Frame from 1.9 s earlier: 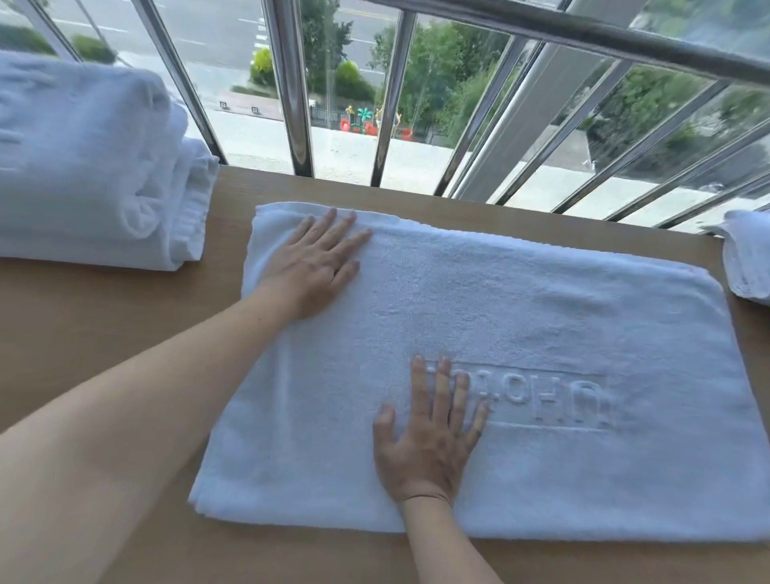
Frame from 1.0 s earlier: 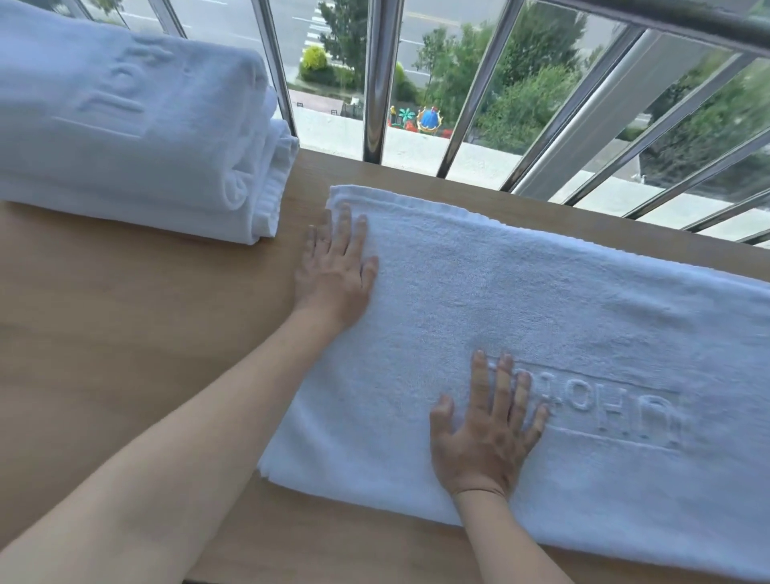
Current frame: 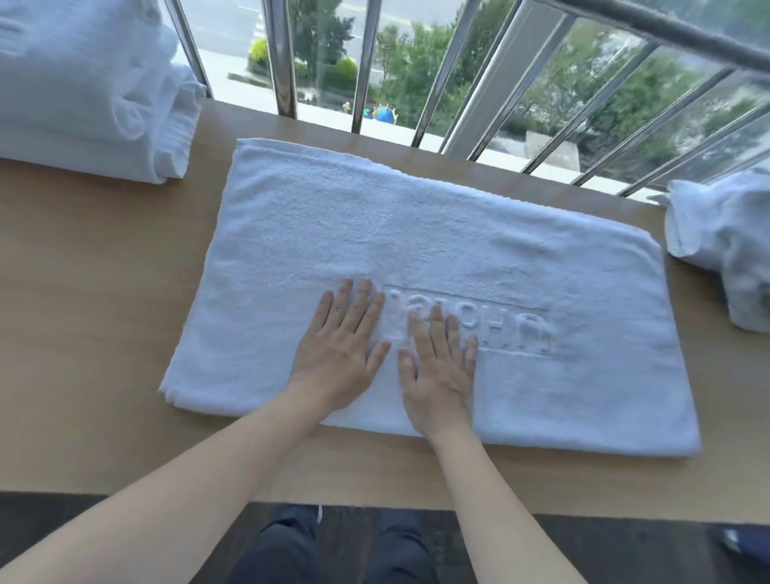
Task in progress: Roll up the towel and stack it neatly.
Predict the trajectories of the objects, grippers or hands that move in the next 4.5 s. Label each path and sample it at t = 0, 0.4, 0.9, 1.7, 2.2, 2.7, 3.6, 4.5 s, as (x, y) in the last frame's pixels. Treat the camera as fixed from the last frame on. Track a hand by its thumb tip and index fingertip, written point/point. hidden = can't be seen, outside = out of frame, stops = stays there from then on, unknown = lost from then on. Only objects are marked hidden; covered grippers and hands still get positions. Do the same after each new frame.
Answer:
large white embossed bath towel: (439, 301) (439, 301) (439, 301) (490, 279) (486, 308) (405, 263) (341, 295) (325, 279)
left hand: (386, 338)/(374, 289) (515, 333)/(508, 287) (651, 308)/(648, 269) (681, 269)/(651, 237) (625, 207)/(620, 204) (421, 88)/(410, 81) (252, 175)/(237, 171) (212, 245)/(202, 266)
right hand: (408, 348)/(419, 309) (534, 347)/(541, 313) (668, 363)/(674, 354) (672, 345)/(644, 348) (605, 333)/(608, 333) (369, 315)/(385, 316) (369, 267)/(373, 245) (389, 279)/(404, 242)

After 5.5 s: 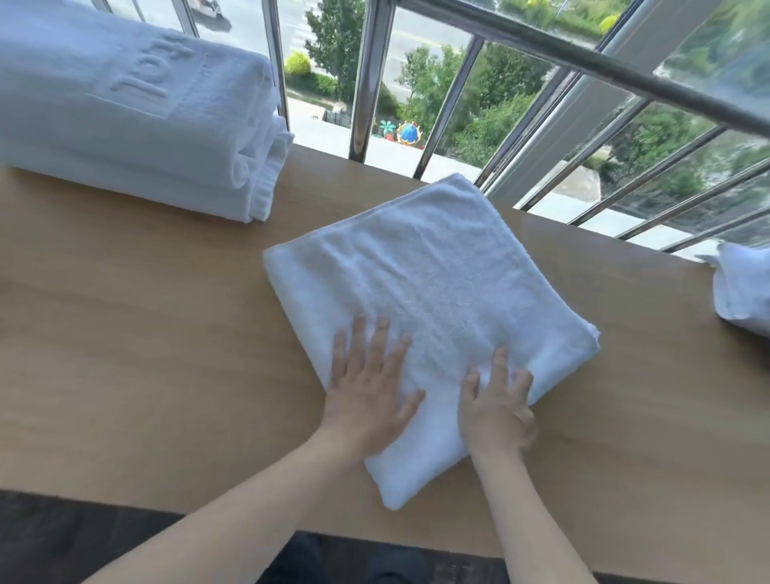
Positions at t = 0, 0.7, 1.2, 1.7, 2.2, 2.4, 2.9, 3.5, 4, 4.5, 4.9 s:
large white embossed bath towel: (427, 319) (445, 318) (442, 329) (442, 329) (442, 329) (442, 329) (442, 329) (442, 329) (439, 343) (457, 309) (464, 272)
left hand: (416, 383)/(402, 332) (436, 365)/(437, 319) (434, 365)/(438, 316) (440, 363)/(451, 327) (438, 224)/(433, 195) (438, 253)/(434, 215) (407, 399)/(409, 346) (360, 451)/(360, 391) (349, 453)/(348, 402) (371, 291)/(363, 283) (384, 196)/(361, 242)
right hand: (477, 368)/(505, 345) (459, 352)/(460, 315) (523, 256)/(538, 234) (462, 357)/(493, 327) (455, 354)/(488, 320) (457, 353)/(488, 319) (444, 390)/(459, 342) (517, 440)/(538, 404) (470, 452)/(468, 412) (525, 341)/(523, 321) (507, 240)/(518, 236)

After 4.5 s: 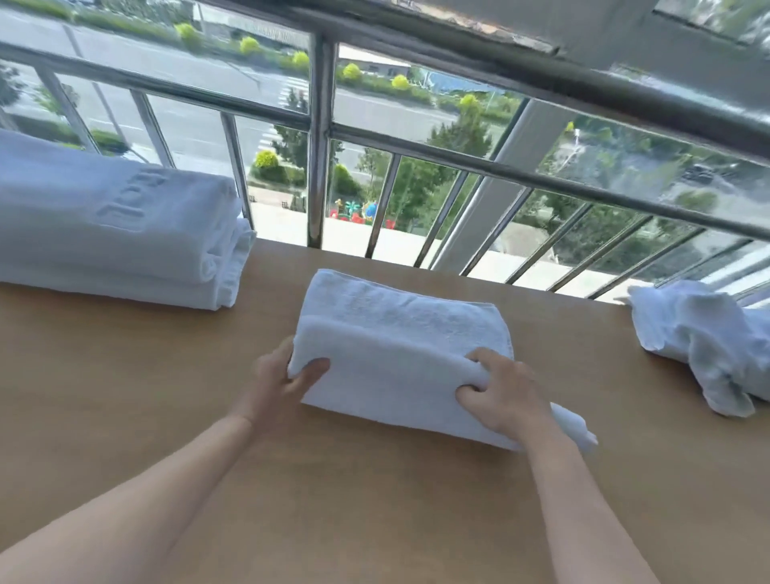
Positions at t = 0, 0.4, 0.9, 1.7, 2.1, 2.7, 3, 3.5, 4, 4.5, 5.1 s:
large white embossed bath towel: (409, 367) (415, 333) (411, 334) (420, 326) (408, 339) (402, 327) (305, 272) (150, 209) (184, 245) (150, 214) (146, 168)
left hand: (325, 359)/(320, 353) (335, 276)/(319, 316) (340, 277)/(308, 293) (399, 303)/(385, 266) (359, 281)/(302, 270) (348, 230)/(302, 246) (166, 128)/(141, 171) outside outside (92, 166)/(92, 138) (431, 436)/(415, 393)
right hand: (466, 388)/(464, 371) (444, 302)/(453, 298) (439, 297)/(436, 282) (454, 314)/(466, 287) (480, 311)/(494, 297) (483, 290)/(494, 272) (384, 222)/(405, 199) (154, 113)/(196, 99) (191, 152)/(221, 147) (187, 177)/(234, 160) (491, 456)/(520, 416)

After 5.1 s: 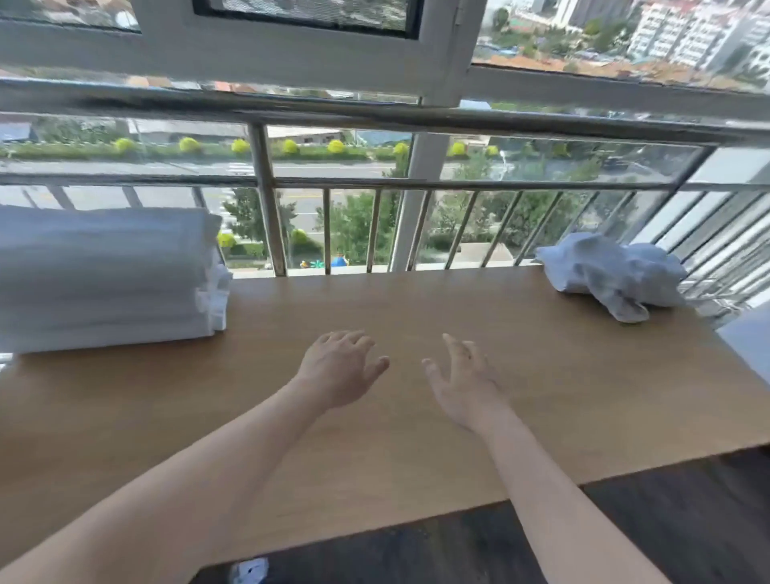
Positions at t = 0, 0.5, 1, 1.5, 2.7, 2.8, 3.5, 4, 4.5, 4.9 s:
small white hand towel: (614, 275) (614, 275) (614, 275) (614, 275) (598, 316) (583, 330) (426, 393) (410, 396) (398, 400) (414, 400)
left hand: (386, 358)/(373, 340) (527, 350)/(502, 341) (609, 310)/(581, 309) (623, 275)/(607, 261) (620, 278)/(612, 270) (607, 286)/(595, 276) (408, 321)/(387, 322) (353, 340)/(342, 347) (341, 365)/(341, 368) (367, 368)/(357, 359)
right hand: (427, 357)/(447, 333) (585, 370)/(592, 355) (664, 339)/(668, 330) (650, 291)/(654, 278) (624, 279)/(610, 293) (602, 293)/(589, 303) (437, 308)/(435, 321) (412, 326)/(419, 331) (434, 363)/(447, 344) (464, 372)/(456, 350)

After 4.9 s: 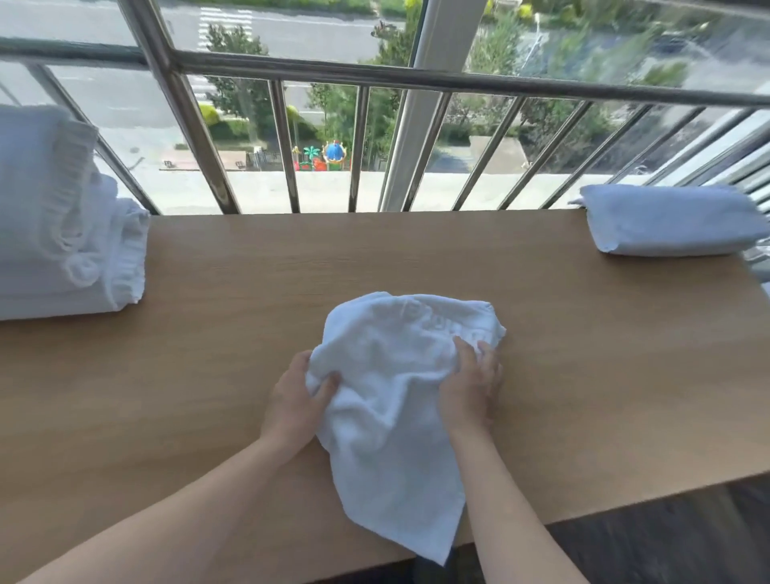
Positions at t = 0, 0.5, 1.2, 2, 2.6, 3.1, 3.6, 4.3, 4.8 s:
small white hand towel: (397, 403) (443, 376) (442, 380) (394, 356) (377, 359) (371, 352) (372, 347) (394, 343) (389, 355)
left hand: (336, 371)/(323, 354) (442, 324)/(436, 320) (440, 311)/(443, 320) (273, 295)/(283, 318) (236, 339)/(220, 316) (215, 319)/(211, 323) (353, 369)/(355, 338) (422, 408)/(420, 381) (479, 414)/(475, 408)
right hand: (466, 374)/(458, 340) (474, 333)/(469, 307) (490, 303)/(485, 307) (479, 313)/(494, 296) (430, 362)/(427, 326) (329, 388)/(355, 340) (378, 375)/(392, 348) (527, 361)/(529, 336) (574, 351)/(600, 335)

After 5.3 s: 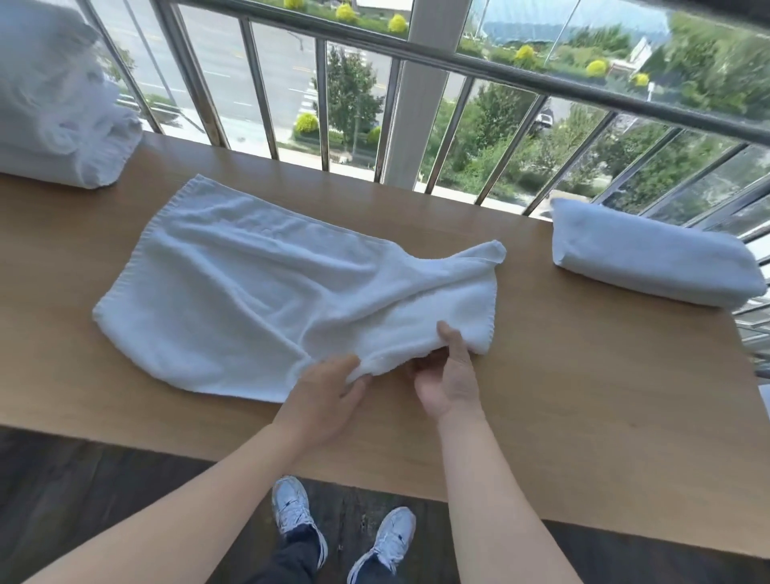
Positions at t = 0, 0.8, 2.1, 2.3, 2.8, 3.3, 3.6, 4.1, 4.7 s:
small white hand towel: (295, 301) (334, 304) stops
left hand: (367, 375)/(362, 381) (380, 381)/(381, 361) (401, 288)/(399, 260) (398, 286)/(399, 259) (400, 289)/(400, 260) (400, 290)/(400, 260) (398, 291)/(399, 259) (384, 282)/(399, 273) (275, 337)/(282, 302)
right hand: (427, 324)/(424, 311) (480, 373)/(483, 346) (421, 273)/(422, 250) (435, 266)/(442, 240) (446, 274)/(460, 248) (487, 339)/(515, 320) (454, 363)/(472, 335) (466, 363)/(487, 344) (312, 314)/(343, 286)

